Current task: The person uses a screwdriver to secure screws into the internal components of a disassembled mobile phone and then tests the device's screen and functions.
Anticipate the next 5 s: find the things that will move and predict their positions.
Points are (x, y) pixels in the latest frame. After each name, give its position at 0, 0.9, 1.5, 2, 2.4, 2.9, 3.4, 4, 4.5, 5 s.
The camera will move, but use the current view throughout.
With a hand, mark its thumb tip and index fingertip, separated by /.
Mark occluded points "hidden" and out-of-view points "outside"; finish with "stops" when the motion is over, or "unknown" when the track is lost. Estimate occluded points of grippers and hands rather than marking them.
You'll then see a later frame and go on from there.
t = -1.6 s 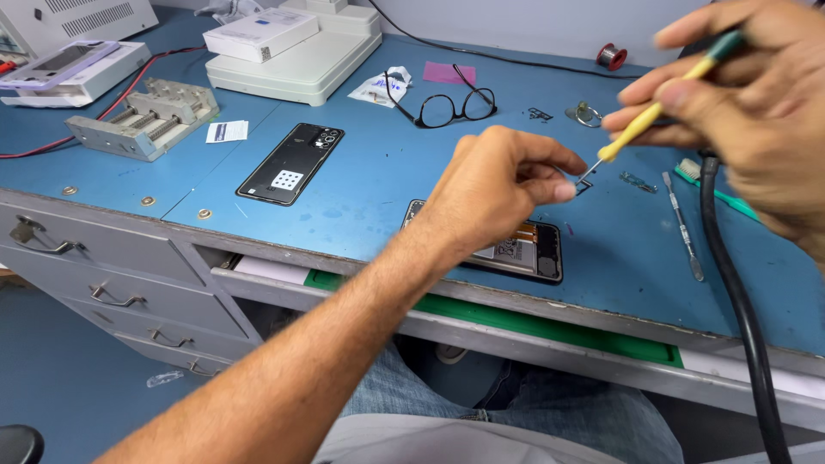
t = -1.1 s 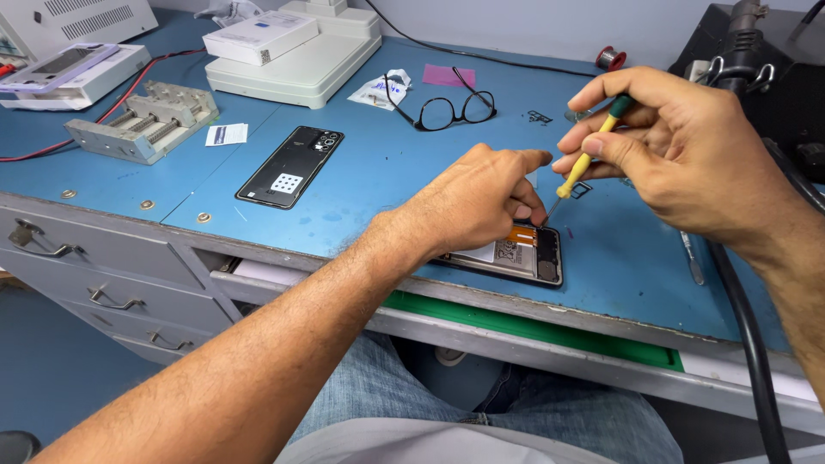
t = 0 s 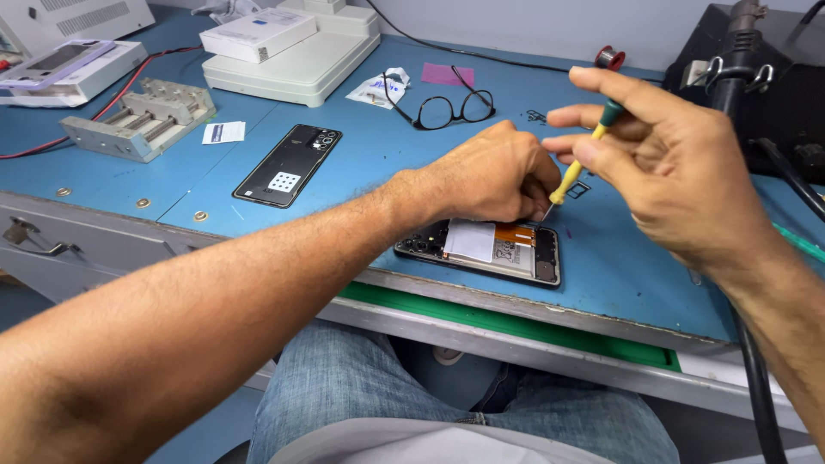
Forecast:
yellow screwdriver with green cap: (577, 165) (594, 151) (673, 83) (661, 87) (617, 144) (595, 168) (591, 167) (590, 167) (598, 169) (650, 124)
left hand: (530, 211)/(547, 201) (532, 144)/(550, 146) (550, 153)/(576, 142) (550, 153)/(575, 147) (549, 209)/(566, 177) (538, 213)/(551, 187) (505, 190)/(513, 180) (508, 159)/(518, 147) (522, 197)/(547, 176) (565, 199)/(581, 202)
right hand: (576, 144)/(570, 85) (607, 117)/(604, 67) (712, 47)/(728, 3) (696, 48)/outside (635, 105)/(621, 75) (599, 147)/(587, 116) (597, 144)/(590, 91) (586, 142)/(582, 86) (609, 145)/(603, 88) (675, 94)/(676, 34)

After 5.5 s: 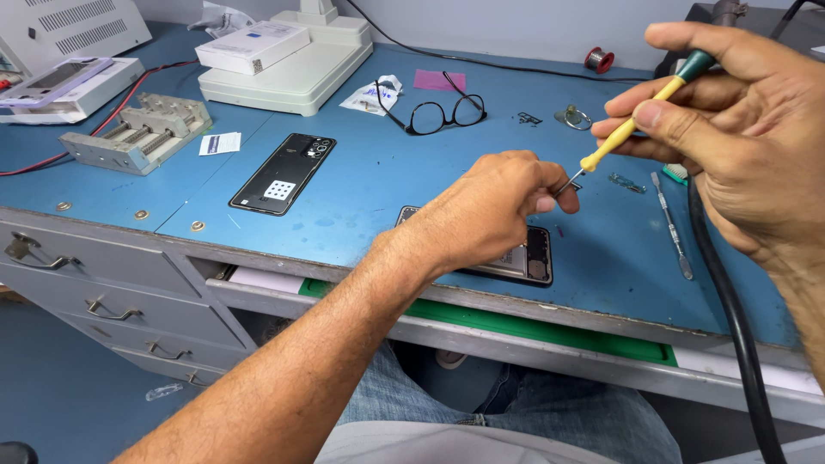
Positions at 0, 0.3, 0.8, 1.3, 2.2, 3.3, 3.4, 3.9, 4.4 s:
yellow screwdriver with green cap: (628, 128) (645, 113) (603, 167) (582, 177) (584, 184) (655, 119) (654, 118) (596, 181) (589, 197)
left hand: (554, 202)/(566, 208) (555, 186)/(572, 191) (546, 220)/(564, 210) (535, 225)/(549, 216) (527, 204)/(532, 198) (573, 191)/(579, 197) (573, 192)/(578, 198) (545, 236)/(561, 235) (508, 209)/(527, 197)
right hand: (651, 102)/(649, 34) (667, 93)/(669, 33) (613, 149)/(605, 108) (587, 171)/(574, 131) (583, 168)/(575, 105) (684, 79)/(687, 31) (681, 80)/(681, 31) (604, 161)/(590, 125) (582, 192)/(578, 135)

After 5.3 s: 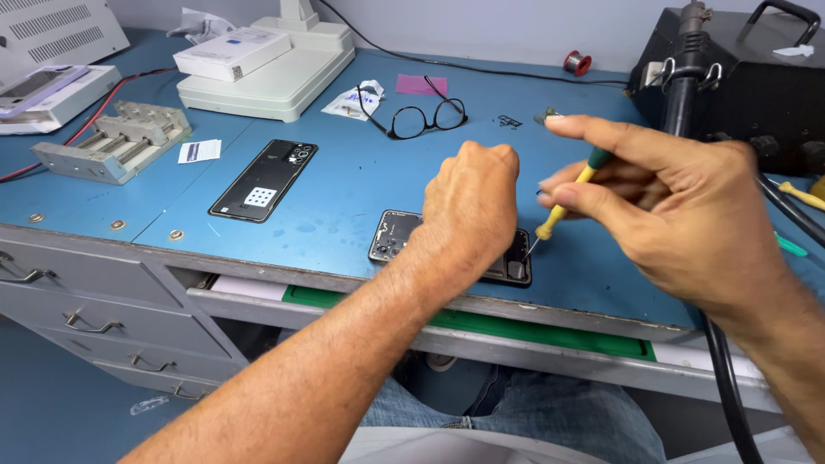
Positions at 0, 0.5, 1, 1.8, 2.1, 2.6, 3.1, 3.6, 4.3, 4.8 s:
yellow screwdriver with green cap: (566, 202) (563, 207) (568, 201) (646, 78) (616, 91) (611, 104) (562, 168) (546, 187) (538, 189) (535, 194)
left hand: (493, 192)/(502, 181) (489, 192)/(494, 187) (489, 210)/(489, 194) (533, 167)/(549, 167) (526, 174)/(542, 179) (530, 184)/(547, 186) (518, 220)/(535, 223) (500, 236)/(519, 233) (532, 202)/(511, 192) (541, 213)/(530, 190)
right hand: (559, 191)/(552, 125) (565, 200)/(549, 126) (571, 197)/(558, 124) (678, 47)/outside (646, 60)/outside (635, 76)/(635, 15) (571, 145)/(559, 104) (540, 178)/(534, 131) (539, 186)/(529, 115) (528, 179)/(523, 119)

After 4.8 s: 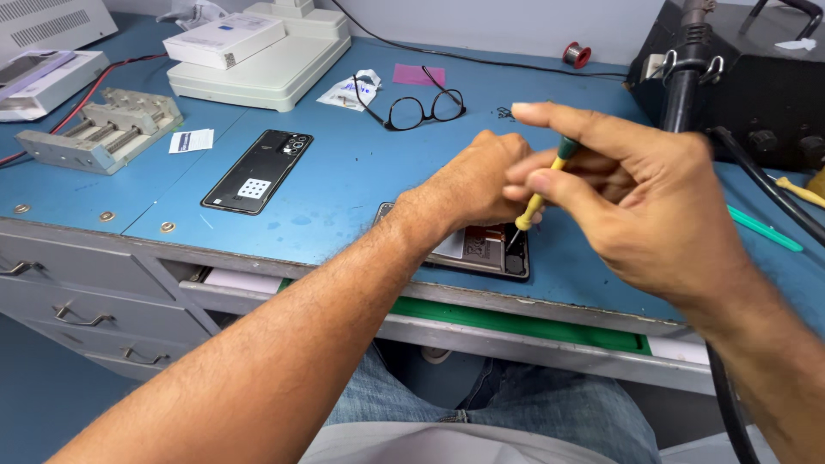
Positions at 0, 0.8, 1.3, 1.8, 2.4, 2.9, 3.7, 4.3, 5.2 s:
yellow screwdriver with green cap: (539, 193) (547, 189) (722, 125) (736, 163) (717, 127) (649, 144) (628, 161) (578, 202) (565, 221)
left hand: (542, 211)/(531, 187) (517, 174)/(525, 166) (520, 202)/(530, 187) (549, 207)/(559, 194) (577, 189)/(594, 187) (542, 201)/(557, 200) (535, 238)/(554, 244) (496, 268)/(541, 254) (450, 164)/(441, 148)
right hand: (532, 178)/(528, 116) (543, 180)/(538, 107) (744, 98)/(773, 47) (770, 136)/(793, 94) (750, 95)/(764, 55) (674, 106)/(689, 66) (637, 126)/(643, 81) (578, 188)/(571, 143) (559, 210)/(555, 138)

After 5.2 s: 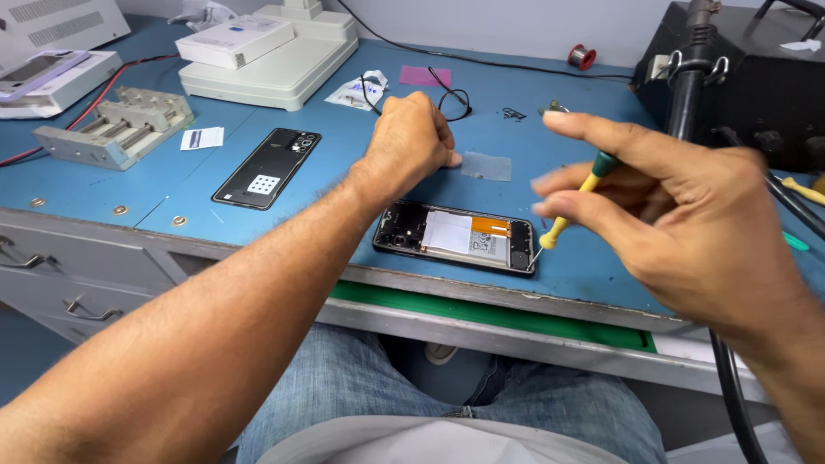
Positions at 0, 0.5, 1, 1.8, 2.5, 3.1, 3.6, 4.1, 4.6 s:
yellow screwdriver with green cap: (571, 209) (565, 208) (576, 207) (615, 157) (572, 185) (551, 201) (554, 203) (556, 206) (561, 206)
left hand: (456, 158)/(447, 143) (447, 143)/(450, 120) (495, 196)/(504, 184) (530, 231)/(548, 225) (516, 247)/(531, 236) (486, 260)/(517, 231) (487, 263)/(520, 234) (492, 262)/(521, 235) (498, 261)/(522, 233)
right hand: (565, 198)/(561, 127) (563, 193)/(549, 119) (572, 193)/(562, 119) (635, 127)/(638, 59) (583, 176)/(563, 121) (550, 198)/(538, 130) (555, 197)/(540, 128) (552, 183)/(544, 124) (554, 185)/(550, 127)

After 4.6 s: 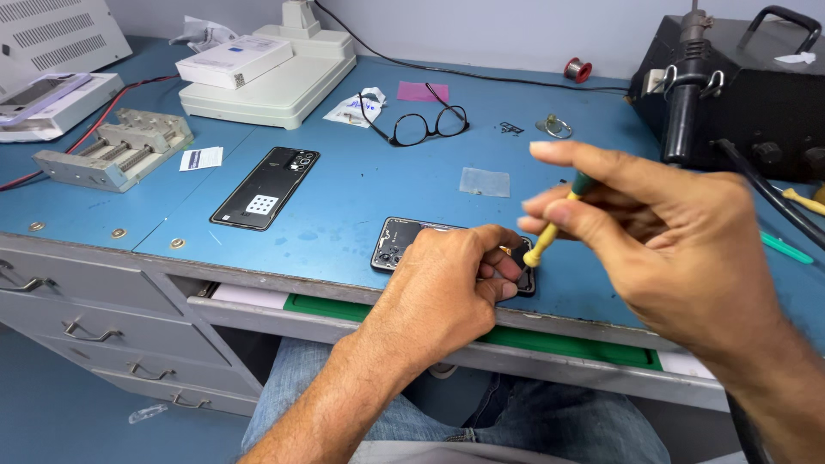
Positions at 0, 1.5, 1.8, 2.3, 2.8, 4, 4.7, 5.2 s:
yellow screwdriver with green cap: (554, 226) (590, 240) (590, 240) hidden hidden hidden hidden hidden
smartphone with exposed internals: (401, 242) (446, 232) (456, 204) (500, 148) (495, 162) (483, 161) (497, 151) (478, 160)
left hand: (495, 279)/(517, 251) (407, 271)/(378, 118) (422, 212)/(357, 74) (429, 92)/(406, 102) (534, 257)/(466, 131) (488, 260)/(450, 139) (496, 273)/(452, 130) (491, 259)/(433, 122)
right hand: (546, 206)/(541, 150) (452, 283)/(463, 192) (463, 236)/(459, 193) (548, 100)/(453, 131) (537, 123)/(474, 140) (501, 129)/(446, 161) (533, 110)/(454, 145) (499, 211)/(457, 162)

